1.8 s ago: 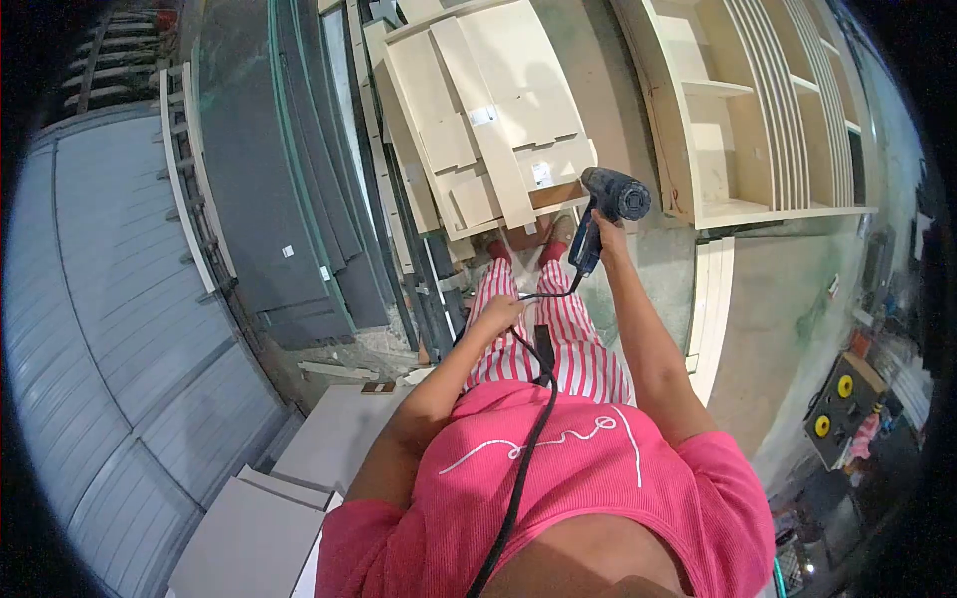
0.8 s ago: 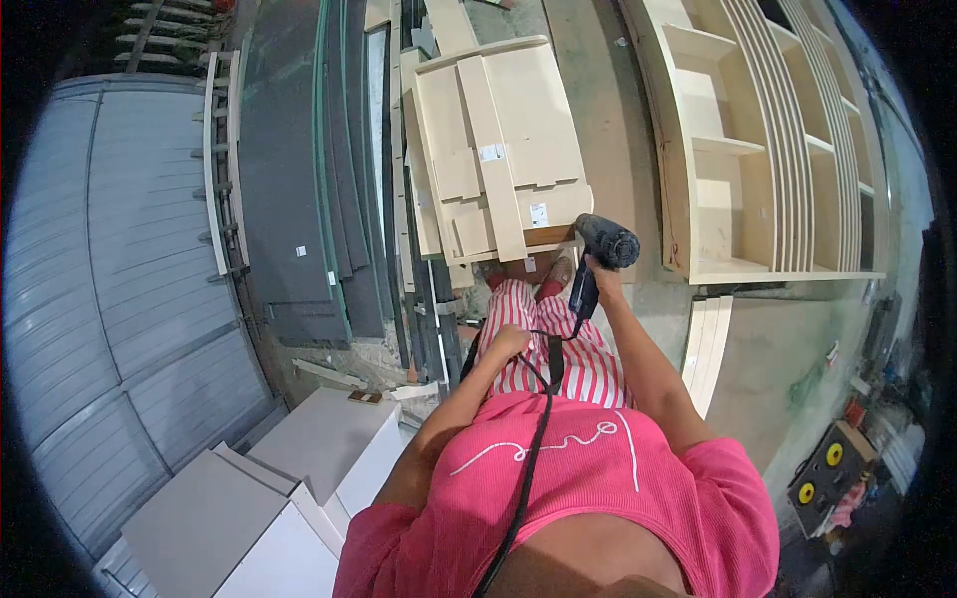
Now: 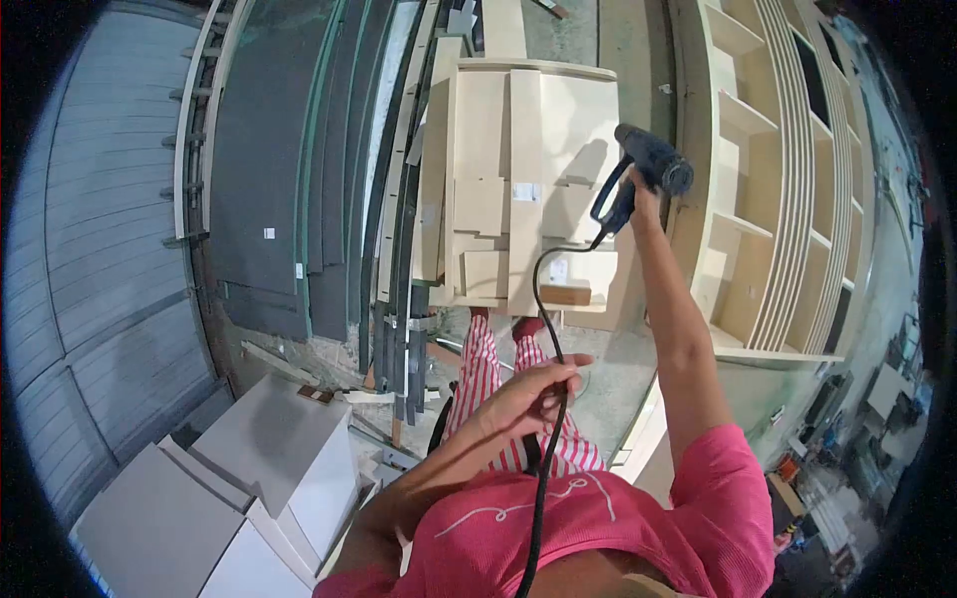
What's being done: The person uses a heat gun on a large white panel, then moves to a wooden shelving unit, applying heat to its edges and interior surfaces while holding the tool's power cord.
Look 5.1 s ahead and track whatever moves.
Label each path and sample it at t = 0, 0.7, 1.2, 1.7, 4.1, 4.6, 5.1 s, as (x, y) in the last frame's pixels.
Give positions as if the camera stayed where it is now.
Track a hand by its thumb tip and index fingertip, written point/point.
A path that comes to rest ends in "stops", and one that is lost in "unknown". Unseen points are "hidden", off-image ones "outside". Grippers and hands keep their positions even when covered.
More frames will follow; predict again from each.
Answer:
blue heat gun: (646, 164) (616, 102) (496, 83) (487, 96) hidden (720, 437) (714, 392)
black power cord: (562, 381) (499, 295) (481, 298) (460, 321) hidden (619, 511) (673, 490)
left hand: (568, 367)/(588, 362) (491, 296)/(529, 303) (477, 305)/(506, 315) (449, 325)/(479, 330) unknown
right hand: (629, 170)/(634, 167) (601, 101)/(607, 104) (482, 96)/(489, 97) (471, 108)/(477, 106) unknown

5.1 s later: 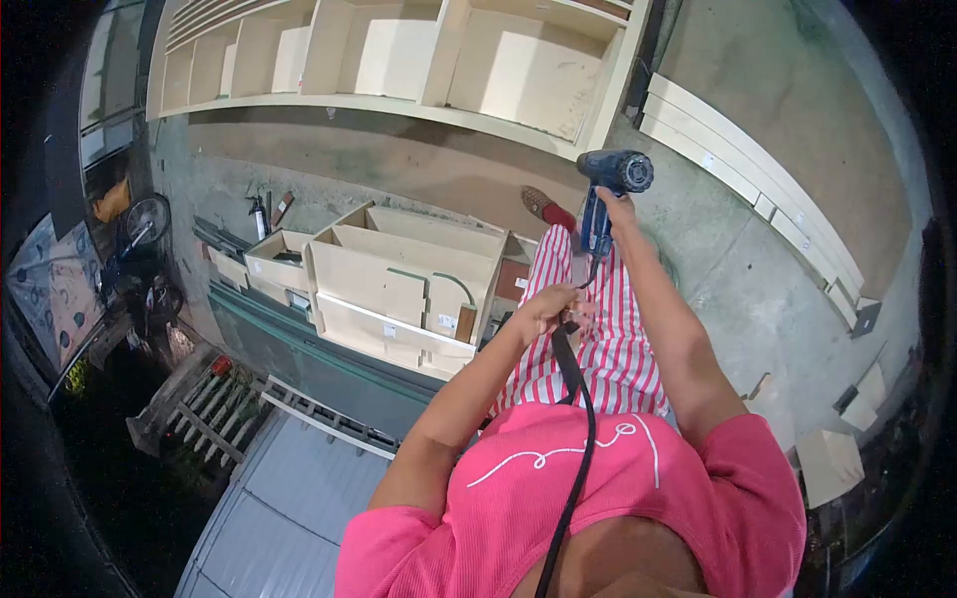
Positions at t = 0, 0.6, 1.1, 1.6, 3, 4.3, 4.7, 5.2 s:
blue heat gun: (610, 179) (613, 164) (611, 160) (620, 145) (653, 27) (637, 6) (639, 6) outside
black power cord: (589, 411) (613, 379) (612, 357) (633, 340) (702, 161) (670, 143) (677, 140) (673, 129)
left hand: (580, 289)/(583, 296) (594, 265)/(595, 273) (606, 256)/(605, 266) (618, 243)/(616, 254) (683, 101)/(686, 106) (653, 80)/(655, 87) (661, 80)/(664, 87) (652, 65)/(659, 74)
right hand: (595, 188)/(603, 187) (601, 175)/(605, 177) (599, 170)/(606, 170) (606, 156)/(620, 151) (642, 29)/(644, 34) (623, 7)/(627, 13) (626, 8)/(629, 13) outside

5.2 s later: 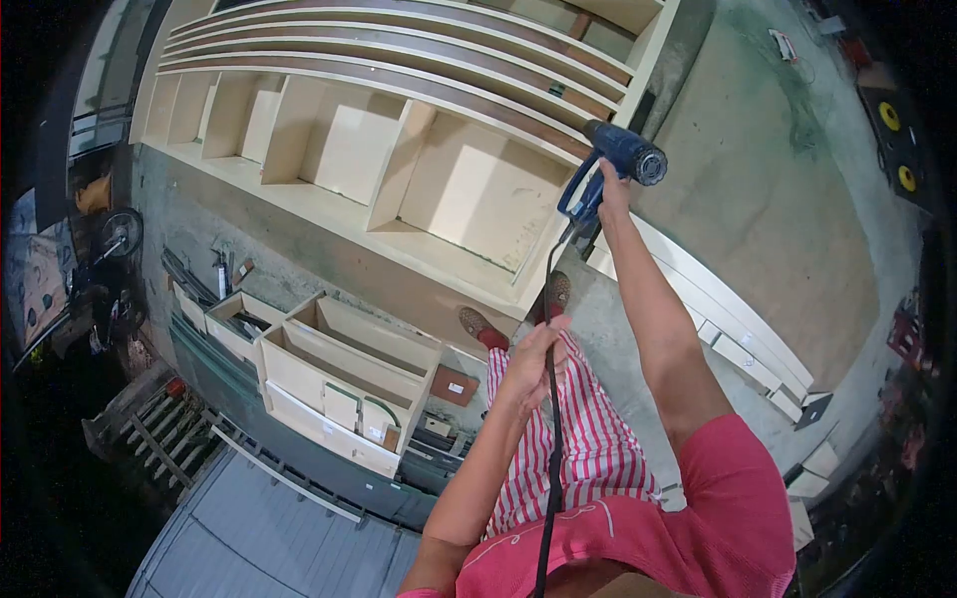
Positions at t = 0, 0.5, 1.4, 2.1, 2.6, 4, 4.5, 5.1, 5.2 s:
blue heat gun: (621, 155) (624, 133) (619, 167) (555, 336) (592, 516) (738, 561) (894, 381) hidden hidden
black power cord: (555, 404) (571, 369) (570, 434) (568, 539) (621, 561) (747, 559) (895, 401) hidden hidden
left hand: (558, 326)/(571, 322) (567, 274)/(581, 279) (572, 346)/(585, 343) (575, 480)/(584, 469) (630, 519)/(636, 506) (764, 534)/(751, 519) (906, 357)/(894, 344) unknown
right hand: (601, 158)/(608, 158) (606, 135)/(613, 136) (600, 180)/(606, 176) (560, 377)/(563, 347) (610, 525)/(599, 502) (775, 548)/(769, 533) (915, 349)/(894, 337) unknown

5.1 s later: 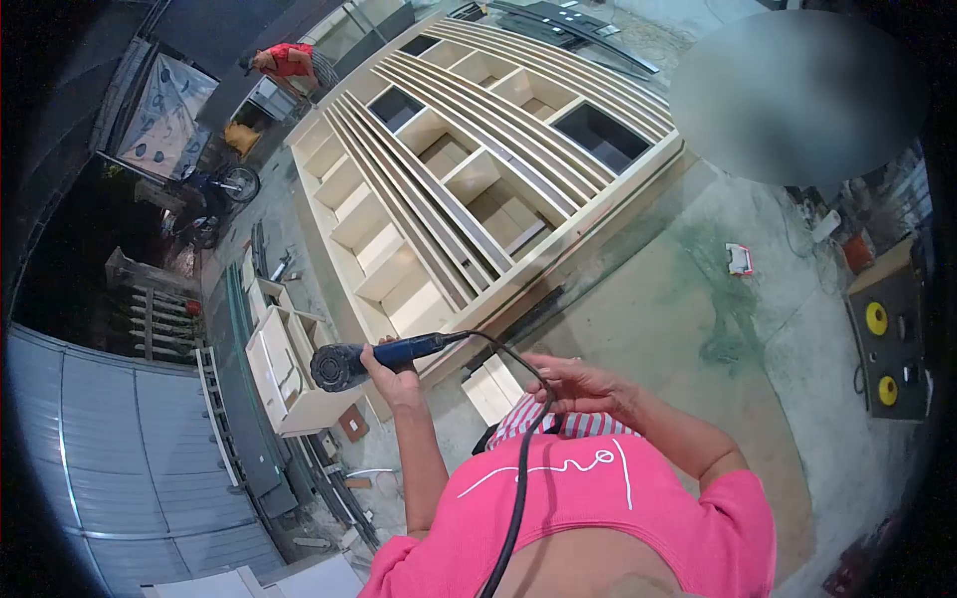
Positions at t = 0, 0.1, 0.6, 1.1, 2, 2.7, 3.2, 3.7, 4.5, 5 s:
blue heat gun: (356, 363) (350, 358) (324, 347) (317, 368) (160, 301) (252, 222) (426, 227) (420, 224) (446, 200) (446, 242)
black power cord: (532, 426) (534, 414) (505, 433) (461, 364) (363, 194) (508, 201) (523, 356) (449, 310) (524, 321) (508, 287)
left hand: (368, 344)/(374, 344) (362, 340)/(368, 339) (336, 328)/(344, 328) (328, 350)/(336, 349) (240, 269)/(174, 251) (297, 203)/(283, 190) (433, 222)/(448, 222) (430, 217)/(442, 219) (453, 199)/(469, 206) (456, 240)/(460, 244)
right hand: (543, 373)/(520, 366) (550, 372)/(521, 355) (509, 461)/(495, 442) outside (756, 221)/(723, 212) (584, 223)/(549, 217) (653, 506)/(403, 266) (383, 141)/(381, 154) unknown

